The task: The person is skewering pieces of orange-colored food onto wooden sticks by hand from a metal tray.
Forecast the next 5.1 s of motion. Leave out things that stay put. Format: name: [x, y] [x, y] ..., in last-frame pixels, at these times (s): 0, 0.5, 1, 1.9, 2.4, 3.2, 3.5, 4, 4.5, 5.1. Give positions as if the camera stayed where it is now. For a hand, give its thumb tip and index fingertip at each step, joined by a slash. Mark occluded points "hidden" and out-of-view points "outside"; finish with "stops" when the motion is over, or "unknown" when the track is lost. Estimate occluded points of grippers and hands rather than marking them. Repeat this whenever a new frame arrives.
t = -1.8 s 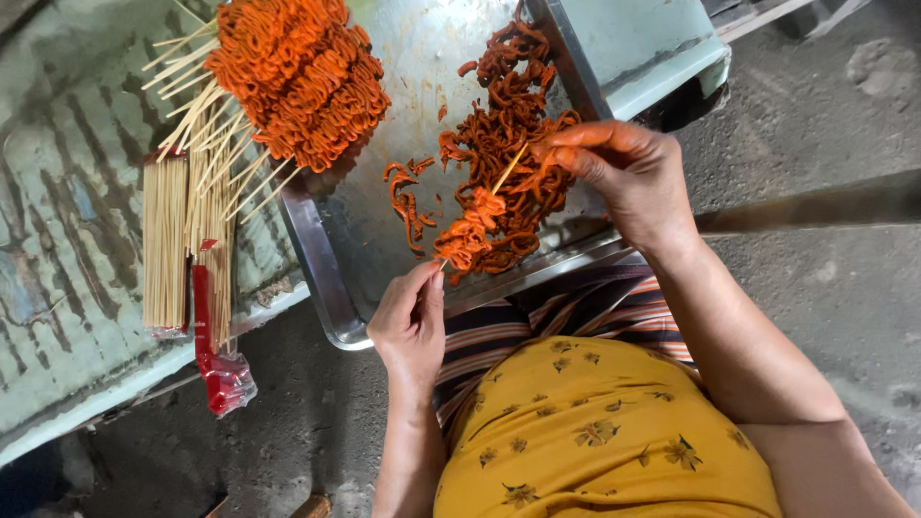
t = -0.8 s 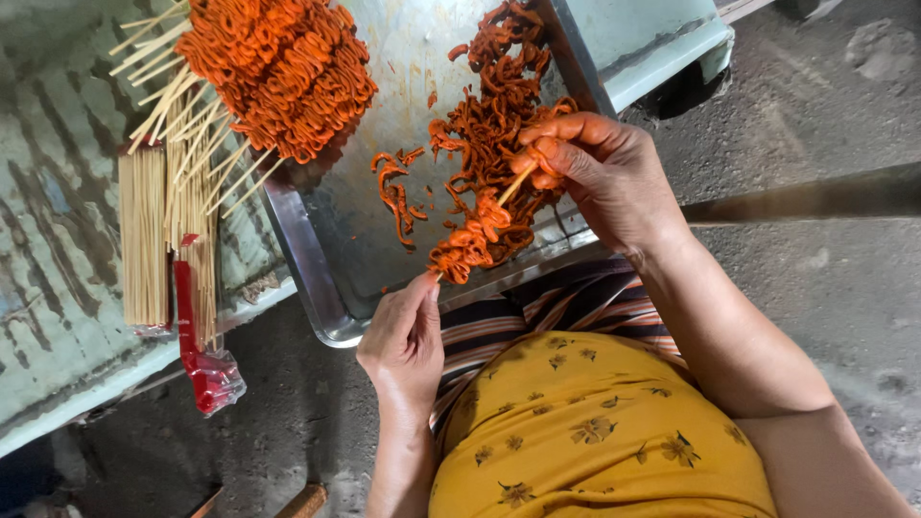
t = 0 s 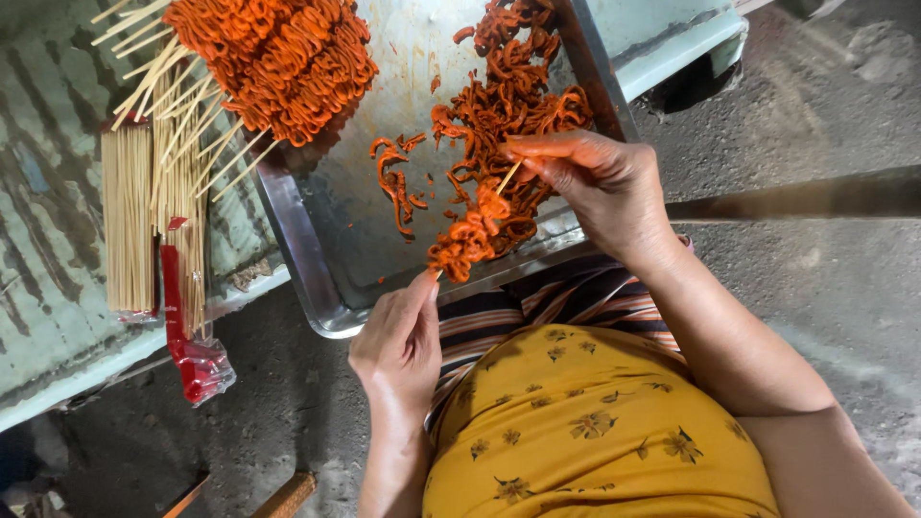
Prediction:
wooden skewer with orange food: [476, 226] [462, 213] [485, 221] [483, 225] [480, 224] [482, 227] [484, 226] [486, 217] [485, 221] [484, 224]
orange food strand: [527, 158] [518, 152] [544, 145] [541, 154] [542, 152] [536, 159] [537, 165] [525, 152] stops
right hand: [535, 169]/[520, 146] [551, 185]/[545, 164] [583, 124]/[586, 113] [569, 148]/[571, 126] [582, 136]/[565, 126] [568, 154]/[559, 137] [566, 152]/[557, 141] [575, 153]/[570, 119] [570, 134]/[552, 125] [560, 146]/[549, 130]

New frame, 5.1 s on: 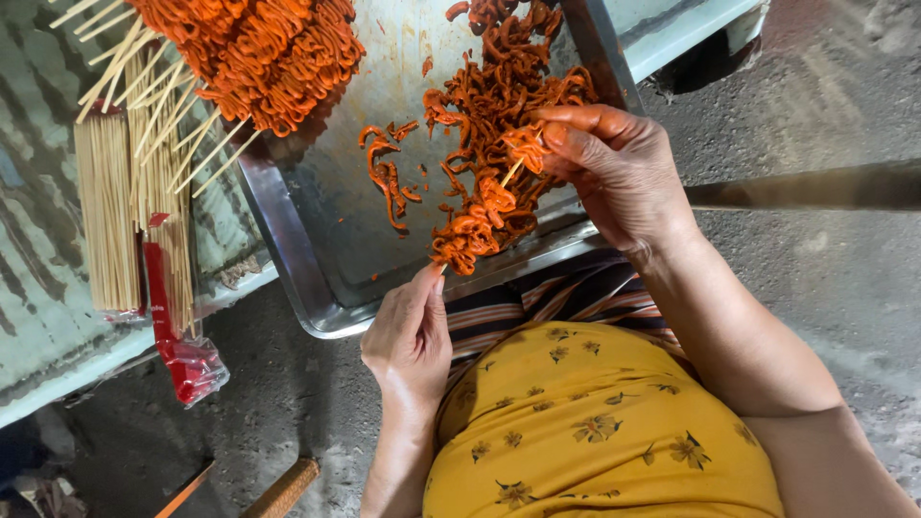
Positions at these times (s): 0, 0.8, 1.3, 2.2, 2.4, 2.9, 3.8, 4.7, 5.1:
wooden skewer with orange food: [482, 217] [480, 211] [490, 205] [356, 159] [352, 167] [355, 172] [393, 169] [391, 165] [398, 182]
orange food strand: [525, 145] [521, 147] [505, 179] hidden hidden hidden hidden hidden hidden
orange food strand: hidden hidden hidden hidden hidden [504, 188] [525, 187] [531, 167] [551, 182]
left hand: [437, 277]/[431, 265] [438, 275]/[430, 259] [447, 266]/[441, 252] [352, 237]/[345, 231] [348, 240]/[343, 233] [349, 244]/[343, 236] [381, 236]/[378, 229] [374, 234]/[368, 224] [385, 252]/[379, 239]
right hand: [563, 132]/[551, 114] [592, 125]/[566, 104] [519, 161]/[506, 155] [619, 119]/[616, 105] [568, 152]/[559, 137] [520, 203]/[510, 181] [516, 185]/[508, 166] [531, 167]/[526, 141] [557, 171]/[539, 148]

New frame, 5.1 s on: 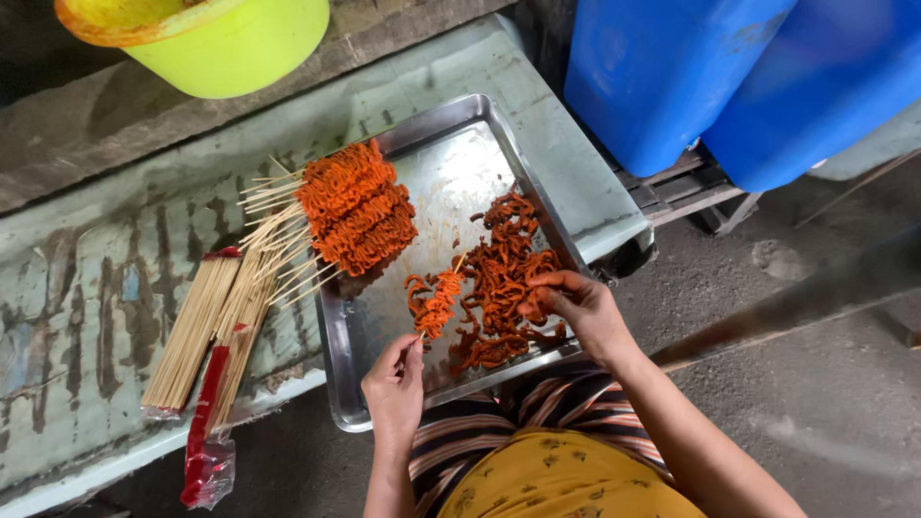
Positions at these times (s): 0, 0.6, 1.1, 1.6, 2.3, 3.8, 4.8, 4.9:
wooden skewer with orange food: [437, 299] [483, 315] [492, 319] [490, 321] [483, 322] [487, 322] [479, 325] [479, 326]
orange food strand: [534, 301] [537, 287] [538, 283] [536, 287] [529, 289] [523, 283] stops
left hand: [420, 345]/[417, 338] [445, 359]/[441, 349] [453, 362]/[449, 351] [450, 363]/[447, 352] [442, 360]/[439, 349] [450, 364]/[445, 352] [442, 369]/[439, 356] [442, 368]/[438, 355]
right hand: [537, 292]/[526, 281] [545, 266]/[538, 255] [551, 260]/[543, 253] [546, 267]/[541, 258] [537, 280]/[532, 269] [546, 276]/[537, 267] [531, 283]/[532, 269] [536, 280]/[535, 269]

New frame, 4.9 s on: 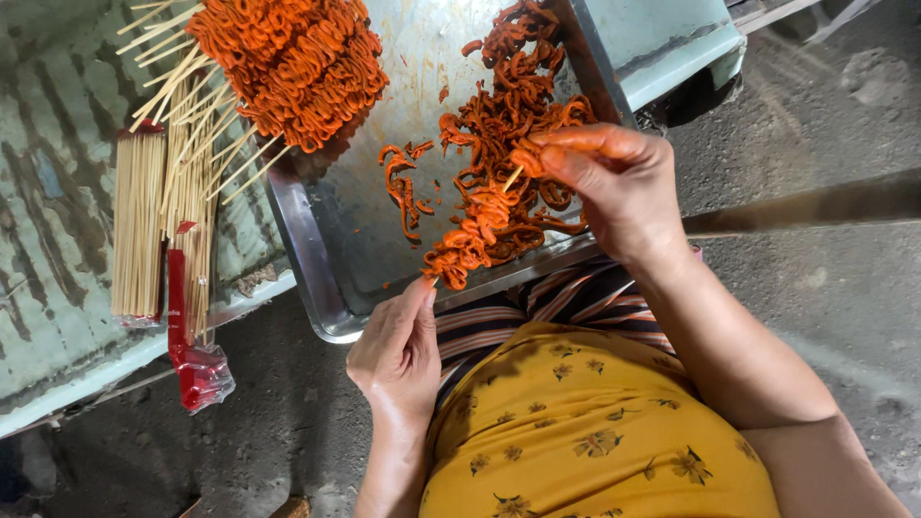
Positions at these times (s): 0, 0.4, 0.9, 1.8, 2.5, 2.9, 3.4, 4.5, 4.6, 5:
wooden skewer with orange food: [475, 232] [478, 229] [488, 213] [400, 171] [400, 173] [402, 173] stops
orange food strand: [528, 160] [524, 171] [509, 184] hidden hidden hidden hidden hidden hidden hidden
left hand: [429, 292]/[421, 278] [430, 291]/[421, 274] [437, 277]/[428, 263] [385, 244]/[377, 236] stops
right hand: [559, 159]/[557, 141] [554, 159]/[552, 150] [587, 130]/[561, 120] [538, 230]/[534, 213] [605, 161]/[604, 150] [573, 187]/[553, 164] [558, 204]/[551, 191] [566, 161]/[563, 147] [578, 160]/[569, 149] [590, 164]/[574, 149]

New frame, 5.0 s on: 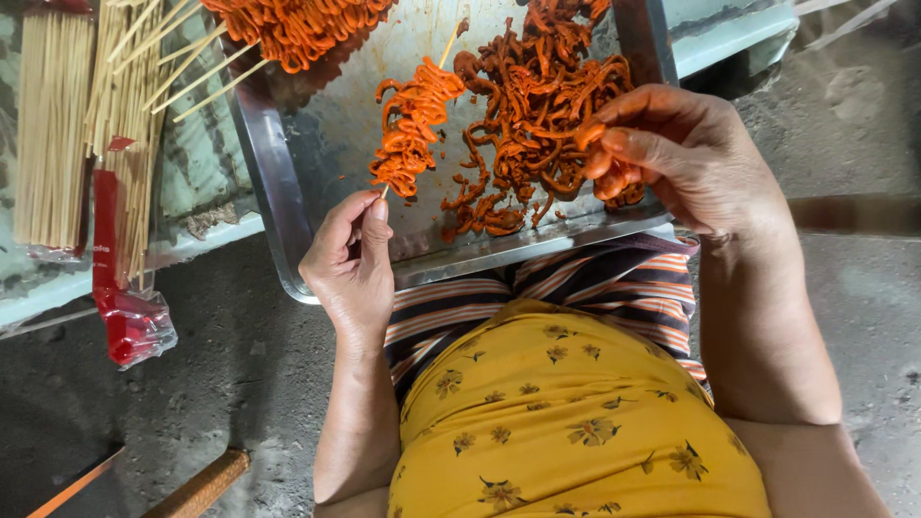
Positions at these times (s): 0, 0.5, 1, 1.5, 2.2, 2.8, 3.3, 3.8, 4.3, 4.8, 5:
wooden skewer with orange food: [414, 122] [418, 123] [420, 126] [478, 164] [507, 198] [512, 199] [505, 196] stops
orange food strand: [591, 142] [578, 150] [602, 130] [627, 119] [604, 129] [607, 128] [585, 126] [582, 134] [582, 134] [574, 141] [575, 143]
left hand: [383, 203]/[375, 194] [385, 204]/[377, 192] [385, 203]/[377, 191] [416, 234]/[410, 222] [441, 261]/[434, 243] [444, 259]/[439, 241] [438, 259]/[434, 241] [434, 257]/[430, 242] [433, 267]/[425, 251] [433, 257]/[428, 240] [433, 260]/[428, 243]
right hand: [622, 138]/[605, 120] [591, 155]/[582, 127] [611, 139]/[611, 118] [635, 128]/[644, 104] [624, 115]/[610, 93] [625, 113]/[612, 91] [612, 120]/[595, 92] [612, 128]/[607, 111] [597, 137]/[599, 112] [611, 131]/[602, 111] [602, 142]/[596, 121]

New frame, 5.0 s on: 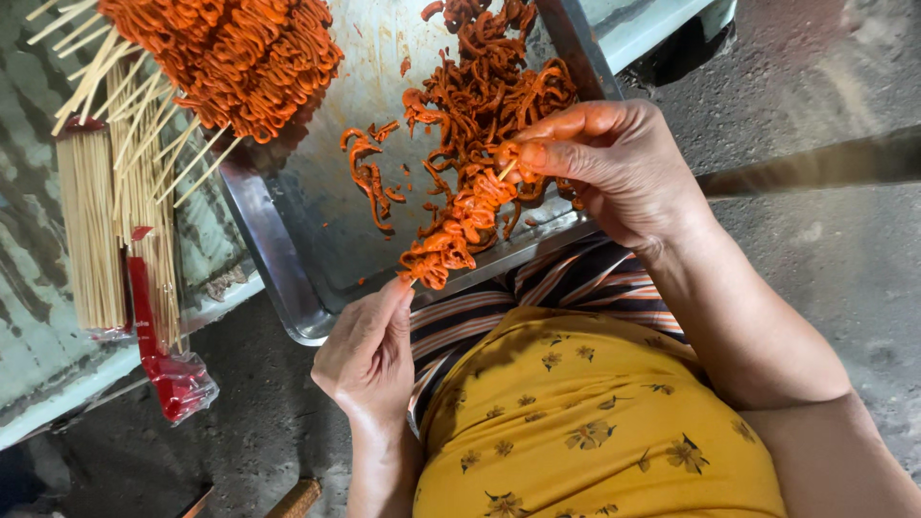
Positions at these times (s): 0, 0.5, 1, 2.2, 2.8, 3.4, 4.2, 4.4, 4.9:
wooden skewer with orange food: [460, 226] [455, 206] [463, 215] [461, 221] [468, 213] [440, 186] [371, 162] [373, 166] [382, 165]
orange food strand: [517, 160] [494, 145] [513, 143] [511, 150] [496, 175] hidden hidden hidden hidden
orange food strand: hidden hidden hidden hidden hidden hidden [506, 165] [533, 158] [537, 136]
left hand: [405, 293]/[393, 281] [405, 283]/[394, 272] [412, 288]/[404, 276] [412, 293]/[401, 282] [417, 294]/[405, 282] [393, 264]/[384, 258] [355, 243]/[344, 237] [356, 244]/[345, 237] [362, 243]/[354, 238]
right hand: [540, 155]/[535, 133] [568, 130]/[552, 123] [552, 138]/[538, 116] [545, 155]/[544, 130] [530, 168]/[531, 146] [622, 106]/[617, 99] [513, 169]/[515, 154] [542, 155]/[540, 145] [562, 115]/[577, 106]

